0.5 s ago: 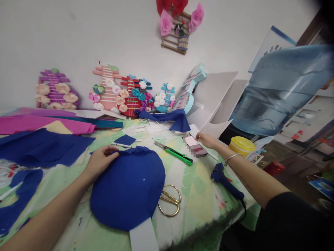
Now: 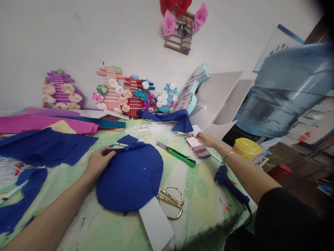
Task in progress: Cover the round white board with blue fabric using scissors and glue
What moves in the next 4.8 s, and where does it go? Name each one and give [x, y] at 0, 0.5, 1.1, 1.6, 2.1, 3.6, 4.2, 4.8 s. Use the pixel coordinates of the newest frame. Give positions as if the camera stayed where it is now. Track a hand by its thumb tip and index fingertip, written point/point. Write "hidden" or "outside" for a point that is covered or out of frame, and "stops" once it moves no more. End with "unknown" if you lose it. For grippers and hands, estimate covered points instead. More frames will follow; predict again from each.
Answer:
round white board covered in blue fabric: [130, 178] [130, 178] [131, 177] [130, 177] [130, 177] hidden [128, 175] [125, 173]
gold scissors: [168, 201] [168, 201] [168, 201] [168, 201] [168, 201] [165, 190] [169, 151] [165, 151]
right hand: [195, 139]/[195, 137] [194, 137]/[194, 137] [198, 140]/[198, 139] [197, 140]/[196, 139] [199, 142]/[200, 143] [169, 198]/[173, 191] [162, 160]/[167, 150] [164, 158]/[161, 150]

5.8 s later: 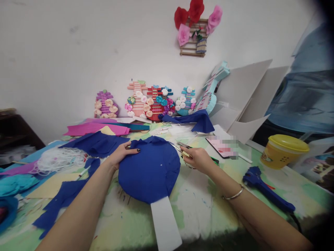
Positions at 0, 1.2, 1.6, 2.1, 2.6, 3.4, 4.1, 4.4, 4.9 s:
round white board covered in blue fabric: [150, 171] [148, 180] [147, 185] [147, 186] [147, 186] [145, 185] [148, 199] [151, 199] [150, 202]
gold scissors: [183, 153] [183, 156] [183, 158] [183, 158] [182, 158] [185, 156] [177, 159] [182, 154] [188, 161]
left hand: [141, 150]/[140, 144] [142, 155]/[143, 147] [142, 157]/[144, 150] [143, 157]/[146, 147] [142, 157]/[145, 146] [142, 156]/[143, 151] [152, 166]/[155, 156] [166, 165]/[167, 157] [164, 154]/[163, 158]
right hand: [185, 157]/[180, 149] [185, 159]/[179, 150] [185, 160]/[179, 151] [185, 160]/[178, 153] [184, 161]/[178, 152] [186, 161]/[183, 158] [174, 163]/[174, 160] [179, 159]/[179, 157] [190, 168]/[189, 163]

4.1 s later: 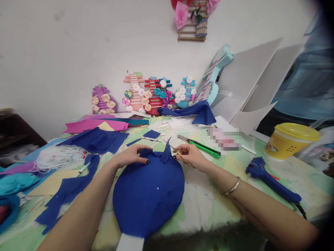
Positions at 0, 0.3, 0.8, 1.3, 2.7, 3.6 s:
round white board covered in blue fabric: [149, 193] [152, 193] [151, 196] [152, 197] [152, 198] [154, 198]
gold scissors: [177, 153] [183, 147] [189, 153] [187, 155] [184, 155] [183, 155]
left hand: [151, 160]/[155, 150] [166, 159]/[168, 151] [164, 148]/[162, 152] [169, 152]/[166, 151] [165, 144]/[167, 145] [168, 142]/[170, 144]
right hand: [174, 156]/[174, 153] [179, 152]/[180, 150] [191, 161]/[189, 156] [189, 162]/[189, 161] [182, 166]/[187, 162] [187, 158]/[180, 155]

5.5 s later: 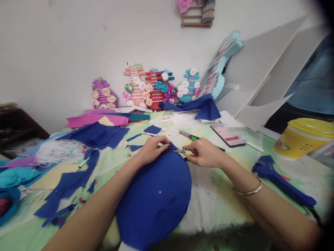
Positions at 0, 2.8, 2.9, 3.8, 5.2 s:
round white board covered in blue fabric: [155, 197] [158, 200] [158, 200] [159, 202] [161, 207]
left hand: [169, 145]/[169, 147] [171, 146]/[171, 149] [171, 146]/[172, 148] [169, 155]/[168, 152] [171, 151]/[172, 153]

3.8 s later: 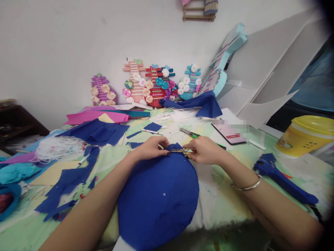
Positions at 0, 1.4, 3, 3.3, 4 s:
round white board covered in blue fabric: [159, 199] [162, 203] [164, 205] [166, 206] [166, 207]
left hand: [169, 152]/[169, 149] [172, 149]/[173, 151] [165, 146]/[168, 147] [166, 147]/[169, 146] [170, 147]/[172, 148]

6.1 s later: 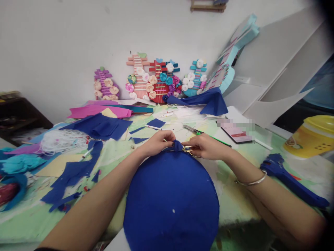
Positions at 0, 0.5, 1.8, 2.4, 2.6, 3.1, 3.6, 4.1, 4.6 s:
round white board covered in blue fabric: [172, 204] [172, 205] [173, 206] [172, 205] [172, 205] [180, 194] [190, 125] [175, 145] [174, 130]
gold scissors: [186, 149] [186, 148] [185, 149] [188, 141] [194, 145] [200, 137] [236, 116] [220, 120] [229, 120]
blue fabric trimming strip: [177, 146] [177, 144] [177, 144] [154, 126] [144, 135] hidden hidden hidden hidden
triangular blue fabric scrap: hidden hidden hidden [175, 146] [175, 146] [170, 139] [171, 153] [130, 123] hidden
left hand: [176, 144]/[175, 144] [176, 143]/[175, 143] [176, 143]/[175, 143] [150, 128]/[153, 125] [141, 129]/[144, 121] [165, 137]/[171, 135] [177, 141]/[178, 135] [133, 113]/[138, 118] [160, 141]/[161, 130]
right hand: [191, 152]/[186, 153] [193, 153]/[187, 152] [190, 150]/[179, 151] [193, 145]/[186, 142] [188, 151]/[193, 148] [195, 150]/[198, 140] [225, 120]/[233, 115] [210, 125]/[216, 120] [220, 115]/[224, 116]

